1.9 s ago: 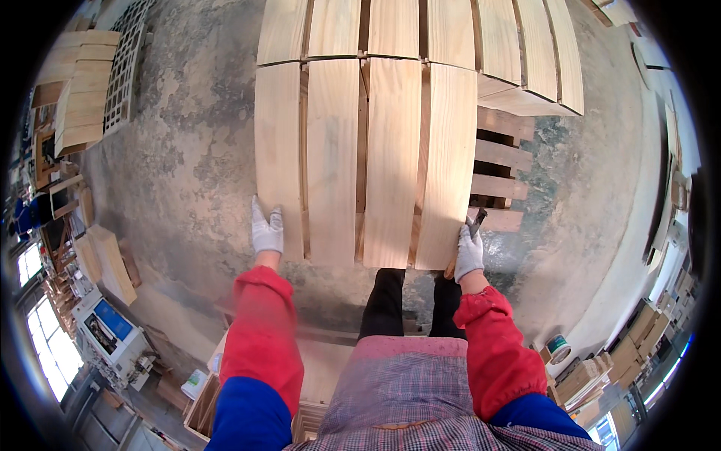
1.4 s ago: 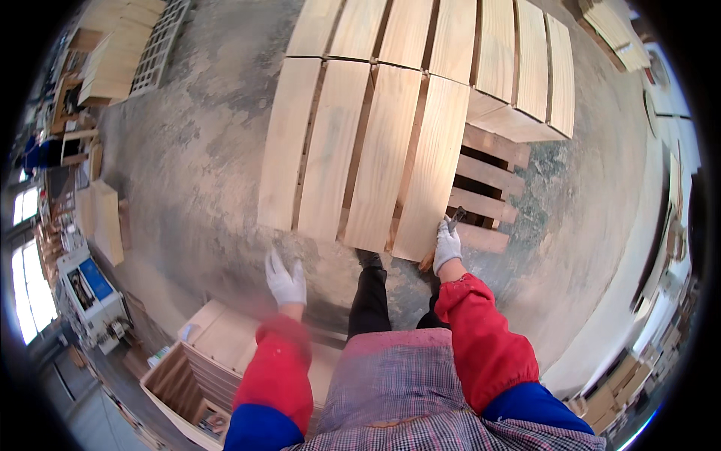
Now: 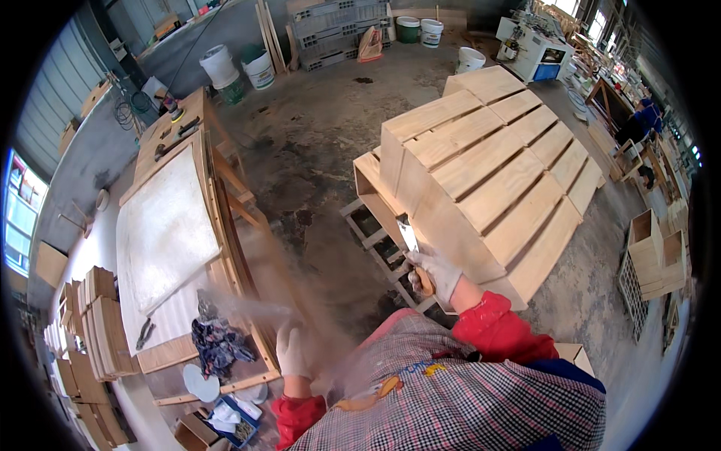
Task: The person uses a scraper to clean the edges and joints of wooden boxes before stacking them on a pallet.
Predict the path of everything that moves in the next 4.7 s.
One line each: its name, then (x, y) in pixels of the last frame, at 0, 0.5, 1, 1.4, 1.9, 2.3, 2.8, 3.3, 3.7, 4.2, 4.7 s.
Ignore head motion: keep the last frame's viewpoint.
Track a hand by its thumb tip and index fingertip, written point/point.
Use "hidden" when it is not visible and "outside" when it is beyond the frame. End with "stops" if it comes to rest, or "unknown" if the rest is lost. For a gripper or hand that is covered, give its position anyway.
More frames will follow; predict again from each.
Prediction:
metal scraper with wooden handle: (413, 250) (435, 152) (454, 172) (423, 170) (416, 191) (395, 219) (387, 218) (389, 217) (472, 156) (489, 149) (490, 152)
open rectangular wooden box frame: (422, 130) (422, 130) (432, 126) (428, 138) (391, 26) (420, 30) (471, 70) (462, 45) (475, 82) (479, 88) (479, 88)
left hand: (293, 330)/(291, 319) (297, 176)/(299, 171) (428, 121)/(426, 130) (428, 130)/(431, 145) (384, 15)/(396, 23) (414, 1)/(425, 9) (483, 39)/(494, 53) (446, 39)/(452, 63) (489, 65)/(514, 66) (487, 65)/(512, 66) unknown
right hand: (409, 254)/(403, 249) (429, 151)/(429, 151) (447, 168)/(453, 171) (414, 164)/(424, 171) (413, 184)/(423, 188) (402, 213)/(416, 222) (392, 212)/(406, 224) (391, 211)/(404, 233) (438, 160)/(471, 157) (455, 156)/(484, 148) (457, 158)/(486, 150)

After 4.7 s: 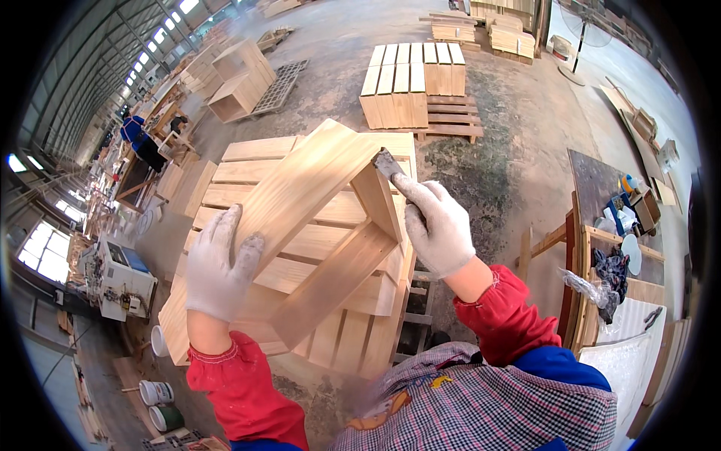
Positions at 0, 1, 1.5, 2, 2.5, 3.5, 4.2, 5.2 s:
metal scraper with wooden handle: (397, 177) (400, 179) (394, 171) (415, 250) (406, 250) (407, 249) (422, 256) (238, 368)
open rectangular wooden box frame: (297, 239) (298, 238) (300, 239) (298, 231) (292, 224) (291, 226) (289, 239) (243, 296)
right hand: (418, 210)/(402, 179) (433, 209)/(412, 183) (427, 205)/(403, 179) (429, 267)/(419, 249) (419, 264)/(410, 248) (422, 266)/(410, 250) (435, 265)/(424, 250) (243, 376)/(232, 350)

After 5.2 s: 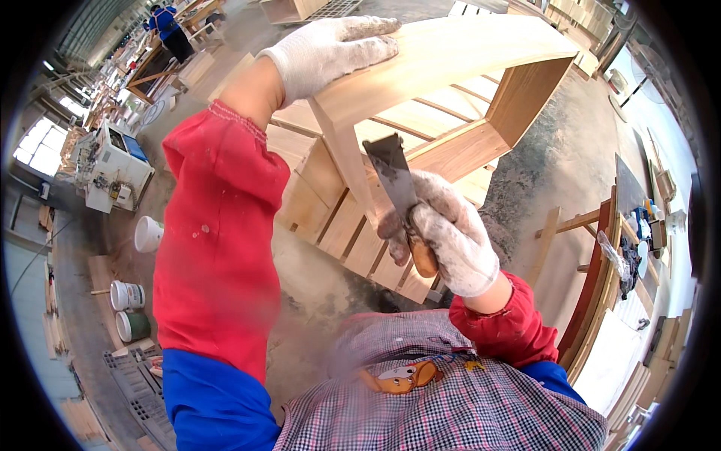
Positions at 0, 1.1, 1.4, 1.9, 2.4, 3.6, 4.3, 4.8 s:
metal scraper with wooden handle: (403, 203) (368, 152) (365, 150) (368, 148) (364, 147) (382, 242) (379, 239) (455, 270)
open rectangular wooden box frame: (434, 107) (419, 106) (416, 106) (415, 104) (406, 101) (400, 141) (402, 136) (423, 112)
right hand: (424, 211)/(391, 176) (387, 198)/(376, 150) (382, 194)/(372, 145) (392, 202)/(379, 155) (391, 190)/(374, 150) (386, 258)/(384, 240) (390, 257)/(384, 240) (453, 285)/(457, 269)

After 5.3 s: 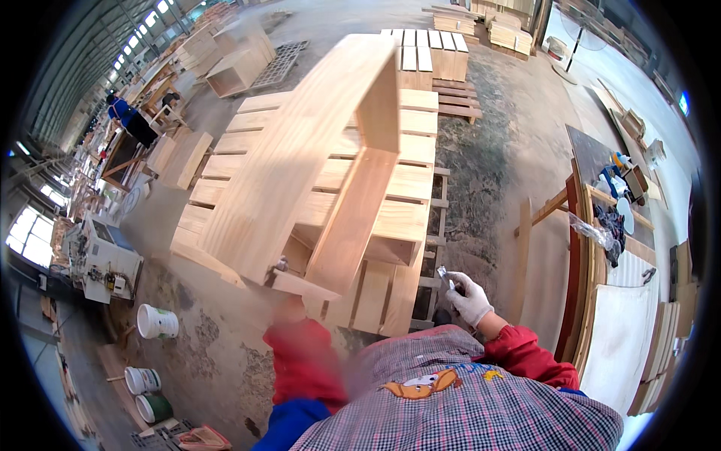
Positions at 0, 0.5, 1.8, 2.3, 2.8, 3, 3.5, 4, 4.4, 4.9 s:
metal scraper with wooden handle: (447, 281) (477, 259) (410, 228) (412, 231) (406, 222) (442, 208) (389, 231) (391, 223) (413, 226) (410, 213)
open rectangular wooden box frame: (315, 169) (392, 148) (360, 110) stops
left hand: (246, 269)/(264, 255) (408, 271)/(398, 258) (345, 99)/(353, 100) (340, 97)/(351, 96) (344, 96)/(352, 96) (341, 98)/(353, 97) (345, 98)/(355, 98) (344, 99)/(347, 96) stops
right hand: (449, 294)/(448, 278) (470, 233)/(470, 215) (428, 263)/(418, 223) (429, 266)/(419, 229) (444, 249)/(420, 220) (467, 237)/(445, 207) (415, 266)/(397, 231) (418, 259)/(398, 221) (436, 263)/(424, 218) (433, 252)/(421, 209)

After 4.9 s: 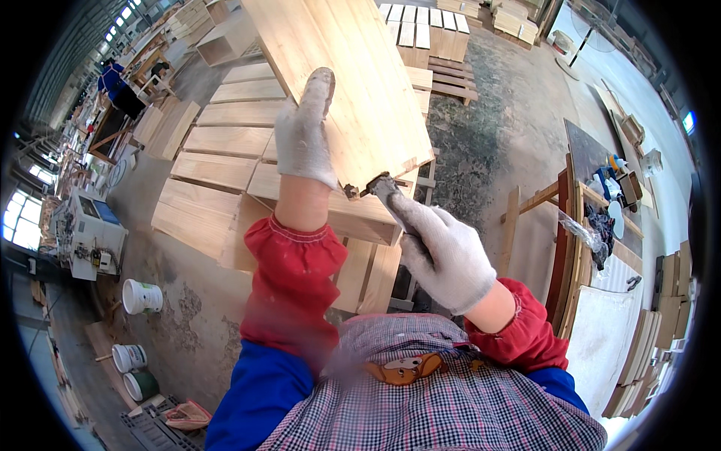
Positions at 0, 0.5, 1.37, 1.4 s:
metal scraper with wooden handle: (391, 200) (398, 199) (413, 180) (421, 177)
right hand: (413, 242)/(403, 196) (417, 238)/(405, 199) (460, 198)/(432, 177) (467, 193)/(439, 172)

